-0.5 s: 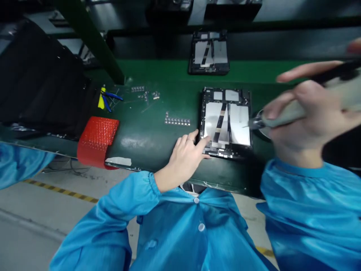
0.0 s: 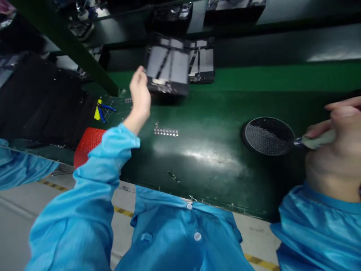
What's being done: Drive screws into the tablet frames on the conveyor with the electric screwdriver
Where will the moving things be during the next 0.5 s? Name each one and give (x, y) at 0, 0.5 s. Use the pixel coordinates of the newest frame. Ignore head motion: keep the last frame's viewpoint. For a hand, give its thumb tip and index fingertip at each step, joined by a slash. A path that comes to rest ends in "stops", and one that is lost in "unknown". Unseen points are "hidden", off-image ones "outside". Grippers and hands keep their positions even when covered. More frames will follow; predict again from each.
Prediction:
pale grey electric screwdriver: (328, 124) outside
black tablet frame with silver panels: (177, 90) (151, 57)

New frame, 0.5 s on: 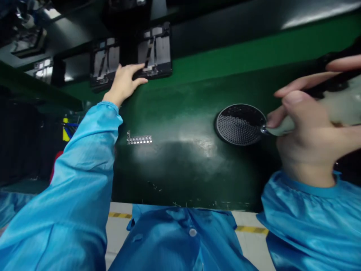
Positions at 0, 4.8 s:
pale grey electric screwdriver: (327, 109) (222, 106)
black tablet frame with silver panels: (154, 53) (180, 138)
left hand: (150, 79)/(142, 65) (166, 153)/(162, 139)
right hand: (286, 94)/(314, 70) (160, 129)/(174, 92)

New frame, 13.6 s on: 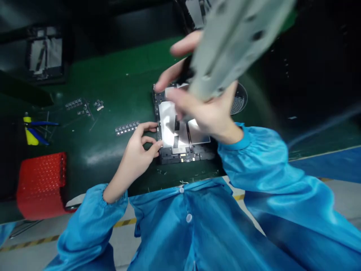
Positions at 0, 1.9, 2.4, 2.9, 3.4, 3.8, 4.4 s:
pale grey electric screwdriver: (231, 49) (150, 154) (162, 143) (223, 102) (278, 65) (286, 52) (323, 36)
black tablet frame with silver panels: (184, 124) (171, 122) (173, 119) (178, 128) (107, 57) (81, 42) (81, 42)
black tablet frame with silver panels: (196, 13) (196, 13) (196, 13) (196, 13) (196, 13) (163, 21) (178, 110)
left hand: (166, 143)/(157, 129) (168, 141)/(173, 131) (164, 139)/(169, 137) (173, 159)/(169, 139) (86, 73)/(81, 63) (162, 65)/(155, 46) (163, 148)/(163, 127)
right hand: (172, 89)/(171, 55) (124, 153)/(140, 139) (131, 156)/(139, 127) unknown

